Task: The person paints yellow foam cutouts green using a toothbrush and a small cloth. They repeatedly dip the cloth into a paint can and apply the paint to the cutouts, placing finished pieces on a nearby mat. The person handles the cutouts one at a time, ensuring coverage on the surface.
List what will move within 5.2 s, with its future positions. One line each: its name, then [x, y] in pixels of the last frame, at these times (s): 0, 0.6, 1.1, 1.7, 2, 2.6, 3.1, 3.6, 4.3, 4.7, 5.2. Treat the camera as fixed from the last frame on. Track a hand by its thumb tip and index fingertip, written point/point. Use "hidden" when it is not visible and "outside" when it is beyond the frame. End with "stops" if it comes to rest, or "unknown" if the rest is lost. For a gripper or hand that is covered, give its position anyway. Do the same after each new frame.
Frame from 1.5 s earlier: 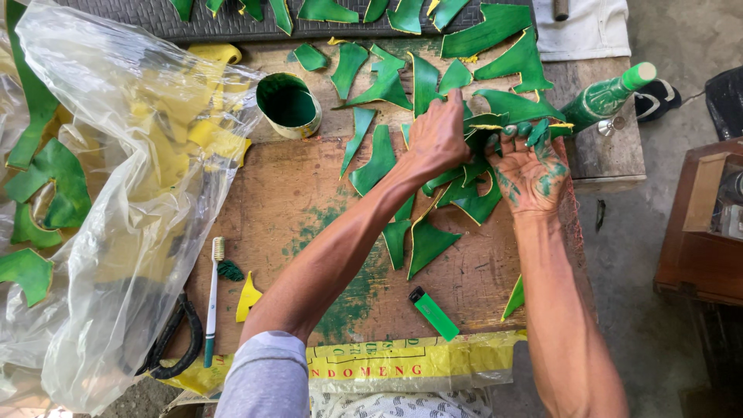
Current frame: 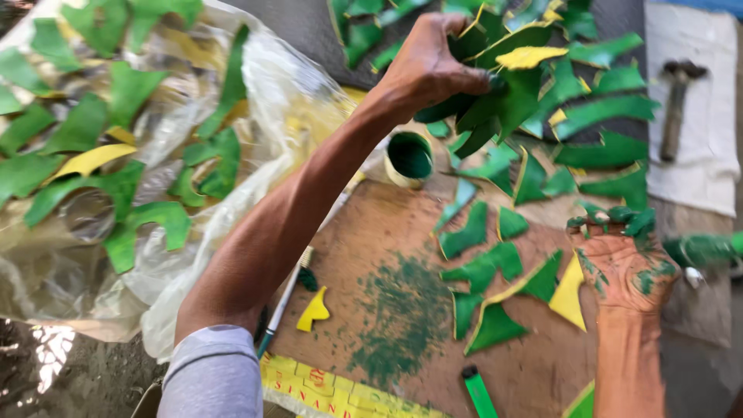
small green paint-soaked cloth: [633, 221] [532, 117] [667, 206] [615, 269] [618, 266] [688, 284] [635, 278] [571, 270] [543, 285] [590, 277] [583, 283]
bunch of green foam cutouts: hidden hidden hidden [569, 252] [599, 243] [602, 243] hidden hidden hidden hidden hidden
bunch of green foam cutouts: hidden hidden hidden hidden hidden hidden hidden [498, 216] [485, 269] [510, 304] [512, 220]
left hand: [490, 84]/[489, 53] outside [465, 75]/[471, 65] [547, 239]/[546, 219] [563, 257]/[560, 232] [552, 246]/[566, 235] [453, 77]/[448, 74] [474, 231]/[476, 210] [466, 278]/[473, 253] [471, 307]/[487, 291] [491, 232]/[497, 210]
right hand: [651, 228]/[627, 225] [556, 121]/[540, 123] [692, 224]/[669, 212] [623, 276]/[624, 270] [631, 275]/[627, 268] [706, 291]/[707, 288] [648, 285]/[649, 284] [588, 279]/[584, 273] [556, 293]/[556, 282] [603, 297]/[597, 284] [594, 293]/[594, 286]

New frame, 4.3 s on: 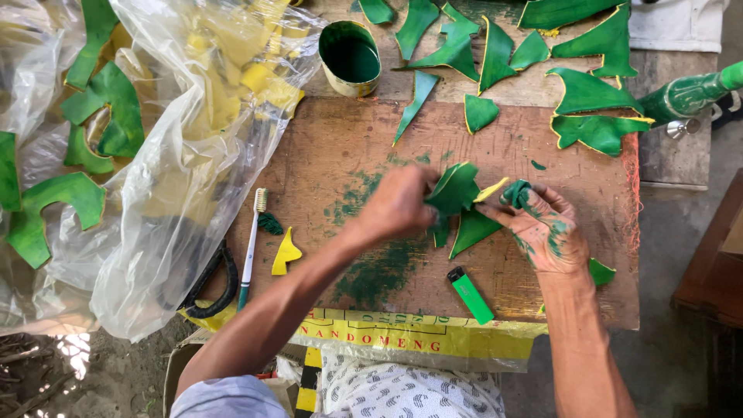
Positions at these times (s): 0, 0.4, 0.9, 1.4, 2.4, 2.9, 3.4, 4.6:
small green paint-soaked cloth: [517, 194] [566, 174] [560, 182] [559, 183] [694, 165] [656, 147] [728, 148] [644, 72]
bunch of green foam cutouts: [453, 192] [484, 224] [472, 129] [448, 91] [592, 106] [624, 88] [626, 114] hidden
left hand: [434, 206]/[437, 177] [444, 237]/[458, 215] [452, 148]/[453, 122] [419, 114]/[424, 78] [547, 116]/[559, 94] [585, 89]/[607, 71] [591, 129]/[609, 103] outside
right hand: [531, 199]/[530, 187] [581, 193]/[574, 180] [571, 190]/[571, 182] [572, 189]/[575, 180] [704, 172]/[707, 169] [675, 151]/[674, 148] [737, 160]/[736, 150] [658, 68]/[659, 58]

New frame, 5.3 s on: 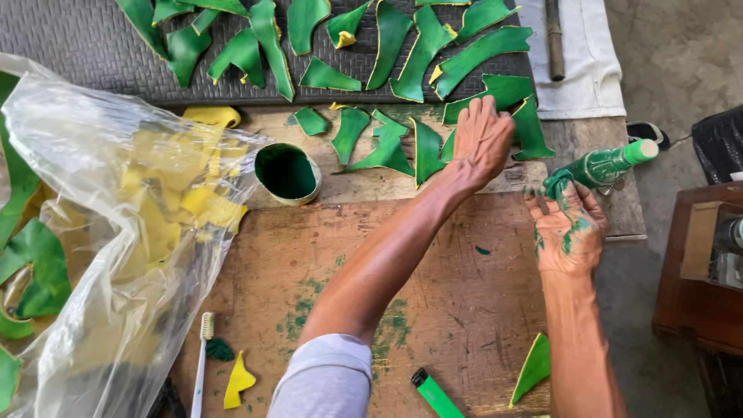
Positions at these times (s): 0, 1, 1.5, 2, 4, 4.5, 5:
small green paint-soaked cloth: [557, 185] [553, 191] [545, 194] [543, 195] [343, 234] [311, 340] [328, 364]
small notched foam cutout: [239, 380] [239, 380] [239, 380] [239, 380] [239, 380] [239, 380] [252, 406]
bunch of green foam cutouts: [511, 110] [485, 152] [454, 150] [433, 128] hidden hidden hidden
left hand: [499, 136]/[499, 124] [461, 156]/[456, 136] [437, 168]/[426, 153] [418, 158]/[403, 134] unknown
right hand: [569, 186]/[570, 183] [567, 193]/[567, 188] [559, 195]/[559, 192] [556, 196]/[558, 192] [353, 228]/[346, 221] [317, 342]/[316, 331] [336, 364]/[335, 353]

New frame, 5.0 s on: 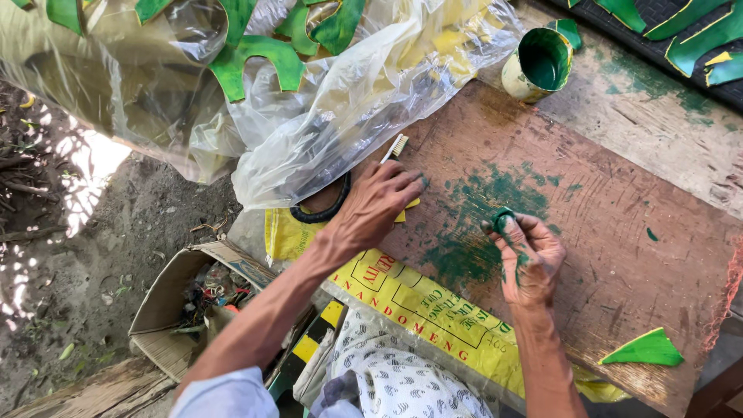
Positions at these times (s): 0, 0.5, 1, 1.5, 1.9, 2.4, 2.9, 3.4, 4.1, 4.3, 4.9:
small green paint-soaked cloth: [502, 221] [496, 216] [478, 203] [461, 210] [450, 226] [451, 226] [458, 211] [470, 194] [445, 217] [444, 208] [450, 220]
small notched foam cutout: [405, 207] [453, 213] [447, 217] [445, 212] [443, 211] [443, 208] [444, 212] [449, 211] [444, 200] [435, 214] [444, 206]
left hand: [396, 198]/[416, 181] [433, 228]/[436, 216] [425, 216]/[428, 195] [426, 236]/[428, 225] [425, 236]/[419, 217] [425, 234]/[417, 218] [426, 237]/[430, 216] [426, 240]/[432, 215] [427, 235]/[421, 209] [427, 237]/[419, 215] [427, 234]/[418, 218]
right hand: [514, 224]/[515, 216] [505, 217]/[505, 213] [486, 202]/[486, 201] [461, 212]/[465, 206] [441, 224]/[448, 214] [445, 217]/[454, 214] [460, 205]/[470, 206] [467, 199]/[478, 199] [442, 214]/[450, 208] [441, 208]/[450, 201] [452, 219]/[462, 212]

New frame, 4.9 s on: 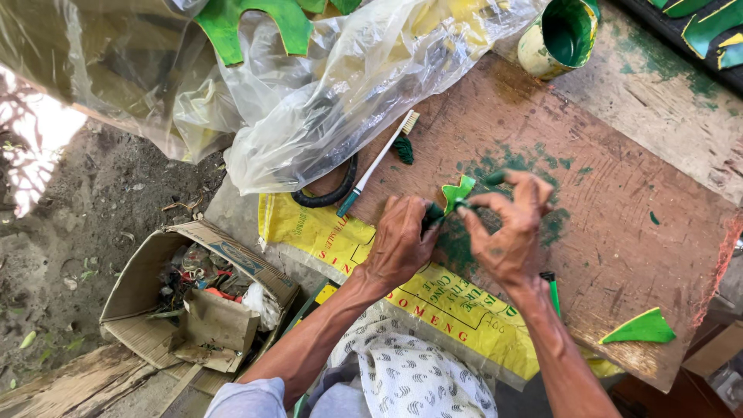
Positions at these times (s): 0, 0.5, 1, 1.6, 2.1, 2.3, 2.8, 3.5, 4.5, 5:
small green paint-soaked cloth: [462, 208] [463, 198] [472, 173] [684, 289] [644, 357] [652, 363] [673, 337] [693, 353] [581, 238] [462, 112]
small notched foam cutout: [456, 193] [455, 190] [455, 194] [511, 182] [665, 298] [654, 308] [662, 308] stops
light green triangular foam cutout: [641, 329] [641, 329] [641, 329] [641, 329] [641, 329] [641, 329] [654, 328] [657, 345] [646, 297] [646, 297]
clear plastic sheet: [325, 72] [325, 72] [325, 72] [325, 72] [325, 72] [325, 72] [325, 72] [325, 72] [325, 72] outside
left hand: [437, 223]/[429, 206] [433, 223]/[427, 209] [432, 224]/[428, 208] [479, 210]/[478, 194] [633, 289]/[656, 277] [624, 294]/[648, 285] [599, 347]/[646, 309] [618, 323]/[658, 310] [529, 211]/[529, 207] [378, 21]/outside
right hand: [464, 206]/[475, 199] [452, 207]/[463, 200] [458, 185]/[472, 183] [677, 292]/[683, 296] [643, 360]/[647, 362] [650, 364]/[655, 367] [674, 339]/[677, 340] [693, 357]/[692, 358] [586, 247]/[588, 244] [460, 116]/[462, 112]

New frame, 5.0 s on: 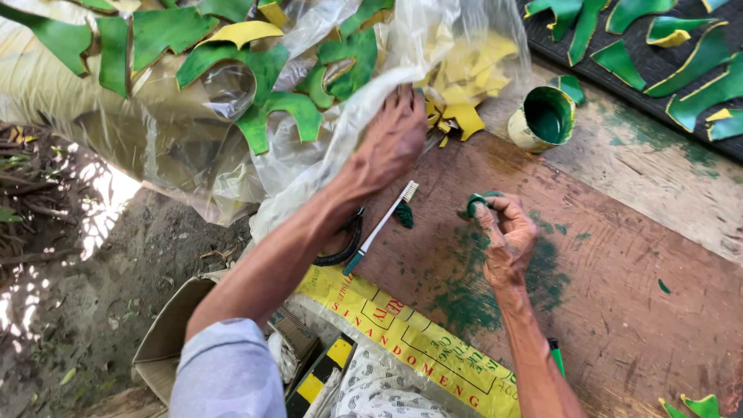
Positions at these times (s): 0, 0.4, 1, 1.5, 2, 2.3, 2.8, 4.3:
small green paint-soaked cloth: [477, 206] [416, 186] [458, 196] [540, 181] [526, 190] [526, 189] [526, 188] [535, 193]
clear plastic sheet: [342, 122] [312, 78] [340, 116] stops
bunch of yellow foam cutouts: [462, 84] [462, 84] [441, 105] [444, 193] [445, 215] [445, 215] [445, 215] [440, 219]
left hand: [407, 129]/[413, 102] [380, 71]/[380, 60] [394, 127]/[409, 98] [467, 161]/[446, 160] [491, 78]/[487, 25] [497, 96]/[503, 48] [496, 63]/[494, 62] [470, 122]/[480, 117]
right hand: [475, 209]/[477, 205] [418, 188]/[420, 186] [458, 197]/[462, 193] [543, 182]/[543, 182] [529, 193]/[534, 190] [526, 192]/[532, 189] [527, 191]/[530, 189] [538, 194]/[541, 192]

